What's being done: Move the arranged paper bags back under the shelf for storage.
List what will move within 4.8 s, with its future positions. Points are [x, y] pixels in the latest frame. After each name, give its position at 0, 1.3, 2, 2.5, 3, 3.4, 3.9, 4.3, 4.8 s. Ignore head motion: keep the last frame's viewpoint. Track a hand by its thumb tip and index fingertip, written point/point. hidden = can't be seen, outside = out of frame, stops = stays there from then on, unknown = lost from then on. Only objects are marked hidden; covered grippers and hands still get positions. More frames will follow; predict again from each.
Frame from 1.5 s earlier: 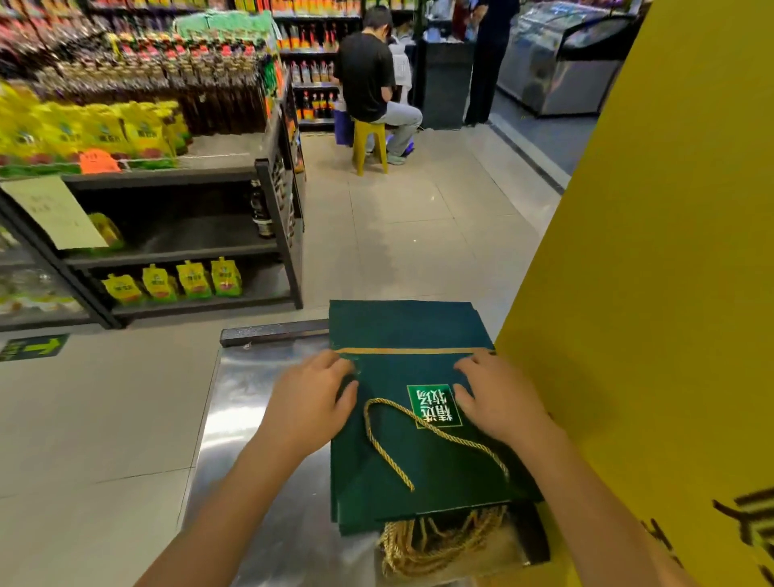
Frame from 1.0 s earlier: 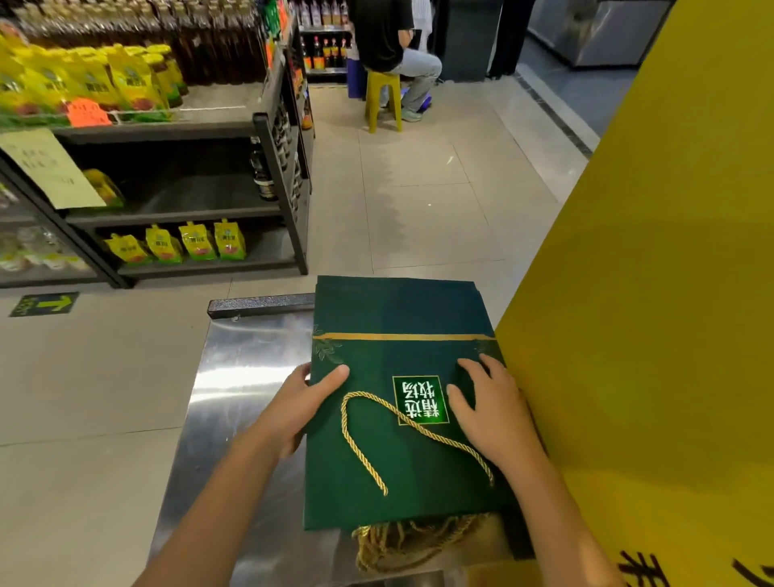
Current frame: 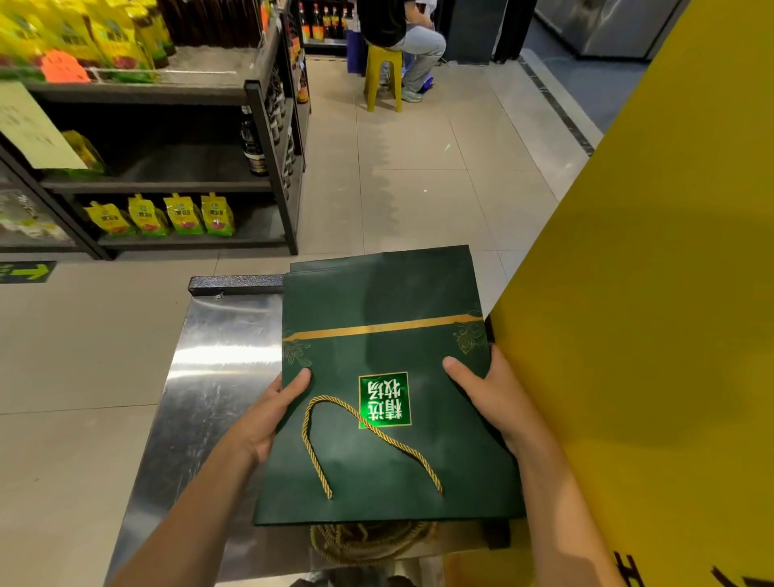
stack of large green paper bags: [385, 382] [243, 409] [200, 403] [211, 399] [196, 400] stops
left hand: [315, 370]/[317, 367] [143, 393]/[184, 368] [127, 387]/[140, 388] [142, 376]/[144, 375] [122, 381]/[133, 374] [213, 390]/[223, 382] [339, 371]/[337, 366] [383, 356]/[347, 375] [382, 369]/[380, 385]
right hand: [441, 357]/[459, 336] [324, 351]/[345, 341] [254, 369]/[264, 375] [267, 367]/[311, 345] [242, 381]/[252, 372] [294, 400]/[305, 392] [439, 382]/[444, 371] [419, 379]/[441, 351] [420, 384]/[438, 359]

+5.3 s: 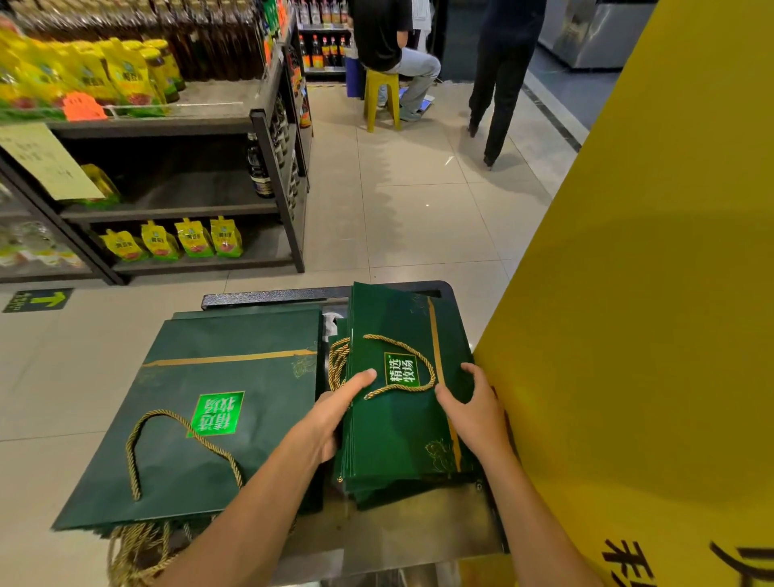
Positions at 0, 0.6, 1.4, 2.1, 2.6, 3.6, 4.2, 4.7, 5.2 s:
stack of large green paper bags: [215, 411] [215, 411] [215, 411] [215, 411] [215, 411] [215, 411] [189, 510] [193, 518] [85, 578]
stack of small green paper bags: [405, 381] [412, 380] [406, 362] [390, 331] [251, 333] [205, 379] [216, 386] [211, 386] [110, 420]
left hand: [380, 375]/[380, 391] [387, 371]/[383, 386] [362, 362]/[365, 370] [333, 327]/[350, 346] [175, 332]/[212, 345] [139, 357]/[158, 389] [145, 373]/[176, 397] [138, 378]/[173, 399] [3, 427]/[64, 437]
right hand: [438, 384]/[462, 361] [447, 381]/[475, 357] [448, 355]/[449, 371] [442, 327]/[429, 345] [310, 327]/[308, 339] [243, 371]/[272, 379] [244, 377]/[292, 392] [244, 383]/[281, 395] [154, 413]/[196, 412]

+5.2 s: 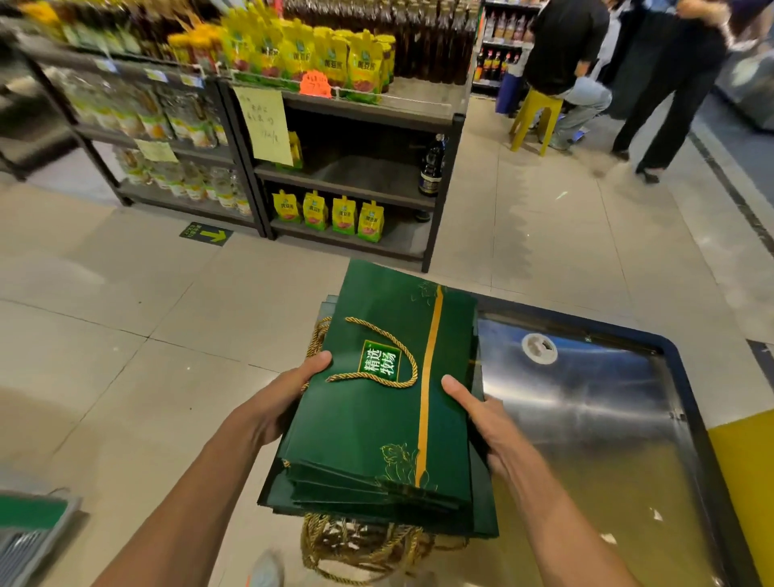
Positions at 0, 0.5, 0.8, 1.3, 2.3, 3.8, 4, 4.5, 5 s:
stack of large green paper bags: [377, 514] [165, 432] [186, 373] [323, 242] [507, 174] [709, 88] [703, 71] [649, 49] [596, 35]
stack of small green paper bags: [389, 378] [245, 311] [267, 275] [376, 194] [576, 162] [702, 75] [680, 62] [614, 43] [562, 33]
left hand: [331, 357]/[347, 378] [175, 281]/[208, 313] [204, 243]/[235, 276] [340, 154]/[350, 196] [567, 126]/[559, 153] [693, 54]/[680, 78] [674, 45]/[663, 66] [605, 35]/[602, 49] [552, 32]/[556, 40]
right hand: [437, 386]/[443, 393] [290, 316]/[308, 337] [306, 281]/[321, 303] [412, 199]/[415, 225] [603, 156]/[600, 216] [727, 74]/[717, 95] [702, 62]/[693, 78] [630, 39]/[625, 51] [575, 23]/[566, 40]

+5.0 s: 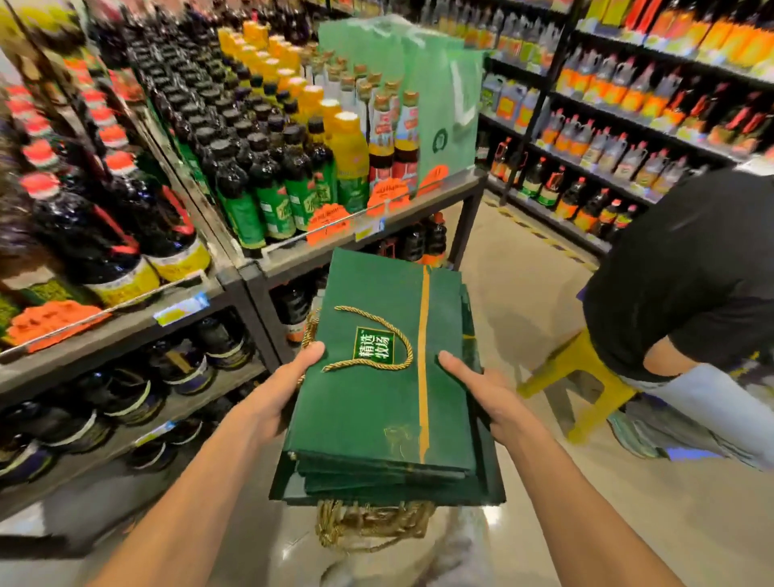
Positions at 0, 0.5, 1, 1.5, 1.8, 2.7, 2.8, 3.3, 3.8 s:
stack of large green paper bags: [387, 495] [472, 389] [446, 416] [400, 409] [377, 394] [364, 382] stops
stack of small green paper bags: [385, 359] [416, 323] [402, 370] [371, 374] [353, 360] [344, 349] stops
left hand: [325, 349]/[343, 371] [394, 327]/[377, 355] [379, 382]/[378, 398] [349, 387]/[354, 389] [332, 367]/[338, 373] [329, 349]/[328, 356] [329, 346]/[324, 355] [339, 366]/[328, 374] [336, 370]/[327, 374]
right hand: [435, 357]/[441, 368] [448, 306]/[449, 310] [425, 354]/[427, 352] [385, 360]/[385, 364] [366, 347]/[370, 350] [357, 335]/[362, 338] [357, 335]/[362, 337] [371, 354]/[375, 353] [371, 356]/[376, 353]

